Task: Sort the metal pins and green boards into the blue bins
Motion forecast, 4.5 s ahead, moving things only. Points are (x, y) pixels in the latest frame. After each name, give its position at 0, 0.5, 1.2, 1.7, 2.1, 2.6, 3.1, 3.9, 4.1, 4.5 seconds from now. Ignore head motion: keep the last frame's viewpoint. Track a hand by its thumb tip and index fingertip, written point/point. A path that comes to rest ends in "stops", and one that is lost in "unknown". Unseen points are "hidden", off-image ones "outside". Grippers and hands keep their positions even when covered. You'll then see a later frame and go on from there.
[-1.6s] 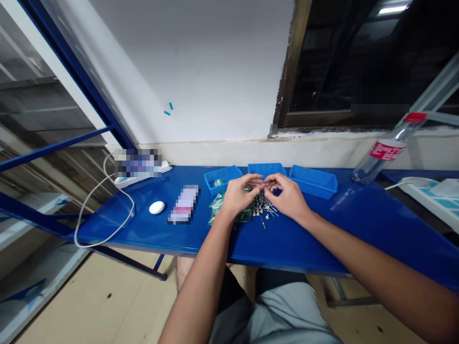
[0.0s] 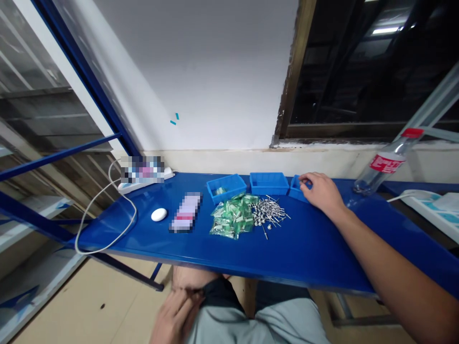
left hand: (193, 296)/(201, 293) (198, 295)/(202, 282) (266, 179)/(263, 183) (269, 191)/(267, 192) (269, 190)/(266, 192) (268, 189)/(266, 191) (270, 190)/(274, 190) (272, 191)/(273, 186) (269, 194)/(272, 185) (268, 196)/(269, 178)
right hand: (303, 184)/(299, 182) (302, 184)/(299, 184) (267, 209)/(262, 209) (268, 205)/(264, 206) (267, 201)/(265, 203) (271, 199)/(267, 200) (275, 191)/(275, 186) (275, 194)/(271, 192) stops

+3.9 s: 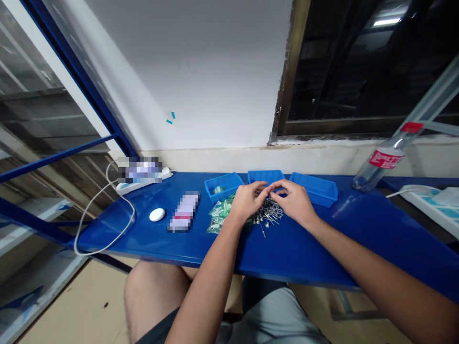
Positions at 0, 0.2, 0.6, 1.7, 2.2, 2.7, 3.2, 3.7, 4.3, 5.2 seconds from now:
metal pin: hidden hidden hidden hidden (263, 194) (265, 188) (266, 186) (269, 187) (267, 190) (281, 170)
left hand: (270, 190)/(270, 184) (266, 192)/(269, 183) (265, 194)/(267, 177) (258, 187)/(265, 181) (257, 186)/(264, 180) (264, 185)/(267, 181) (264, 187)/(266, 181) (269, 188)/(266, 176) (265, 192)/(263, 175) (252, 192)/(254, 191)
right hand: (272, 192)/(269, 190) (270, 193)/(268, 189) (270, 193)/(267, 192) (268, 200)/(263, 201) (266, 198)/(260, 196) (268, 188)/(268, 181) (269, 190)/(267, 186) (271, 190)/(266, 187) (270, 189)/(268, 192) (280, 177)/(276, 180)

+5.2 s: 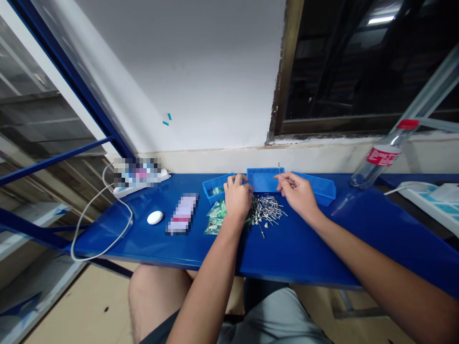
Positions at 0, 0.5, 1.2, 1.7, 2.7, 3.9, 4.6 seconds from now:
left hand: (250, 192)/(253, 191) (250, 191)/(252, 190) (251, 187)/(251, 185) (247, 187)/(252, 185) (261, 186)/(264, 178) (264, 186)/(263, 180) (265, 189)/(265, 177)
right hand: (278, 177)/(274, 180) (282, 181)/(281, 181) (288, 189)/(287, 183) (287, 187)/(287, 180) (268, 188)/(262, 187) (271, 187)/(275, 184) (270, 188)/(271, 182)

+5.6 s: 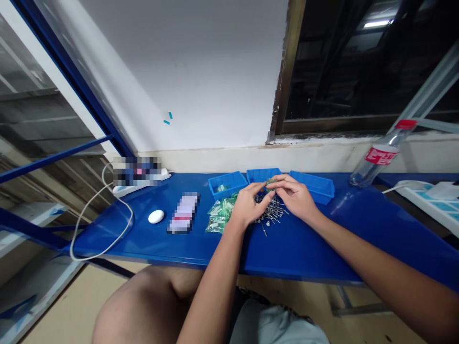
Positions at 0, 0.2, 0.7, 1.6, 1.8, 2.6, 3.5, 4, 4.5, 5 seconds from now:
green board in small clear bag: (270, 183) (266, 183) (264, 185) (234, 186) (228, 186) stops
left hand: (274, 194)/(272, 184) (272, 192)/(272, 183) (262, 187)/(263, 181) (245, 185)/(248, 181) (263, 191)/(268, 187) (262, 190)/(264, 189) (260, 188)/(261, 178) (265, 189)/(260, 173) (262, 191)/(256, 176) (264, 194)/(262, 180)
right hand: (276, 186)/(269, 188) (277, 183)/(269, 184) (269, 190)/(270, 184) (262, 203)/(257, 205) (264, 203)/(260, 208) (264, 200)/(264, 205) (267, 191)/(262, 188) (269, 187)/(266, 178) stops

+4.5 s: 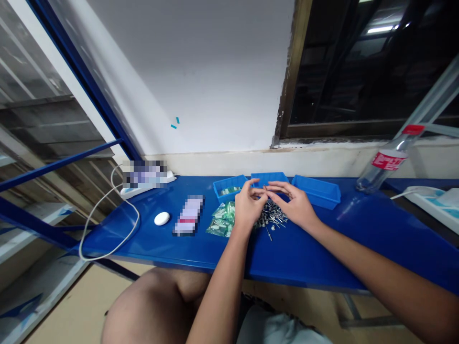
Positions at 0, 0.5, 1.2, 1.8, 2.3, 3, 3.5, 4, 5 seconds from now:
metal pin: (266, 191) (270, 193) (270, 191) (268, 194) (268, 193) (275, 179) (283, 175) hidden hidden
left hand: (267, 195)/(261, 180) (269, 198)/(267, 184) (268, 194)/(266, 184) (269, 195)/(266, 182) (268, 197)/(264, 181) (258, 187)/(255, 177) (260, 190)/(259, 179) (260, 189)/(260, 180) (265, 191)/(268, 189)
right hand: (271, 194)/(269, 184) (272, 193)/(270, 185) (271, 196)/(268, 187) (270, 198)/(267, 194) (271, 193)/(269, 195) (278, 182)/(278, 187) (289, 180)/(287, 182) (269, 207)/(262, 207) (271, 194)/(270, 192)

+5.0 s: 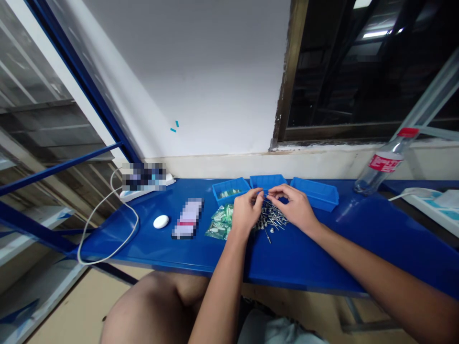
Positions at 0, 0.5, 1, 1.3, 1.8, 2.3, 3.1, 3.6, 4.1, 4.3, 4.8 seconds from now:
left hand: (264, 194)/(267, 191) (263, 194)/(255, 191) (267, 196)/(257, 189) (269, 195)/(259, 185) (267, 197)/(258, 180) (266, 199)/(262, 183) (252, 188)/(250, 180) (255, 191)/(253, 181) (258, 192)/(255, 182) stops
right hand: (270, 197)/(269, 194) (269, 197)/(268, 189) (270, 198)/(269, 191) (272, 200)/(265, 191) (269, 200)/(267, 197) (271, 197)/(269, 202) (268, 198)/(267, 199) (262, 210)/(258, 209) stops

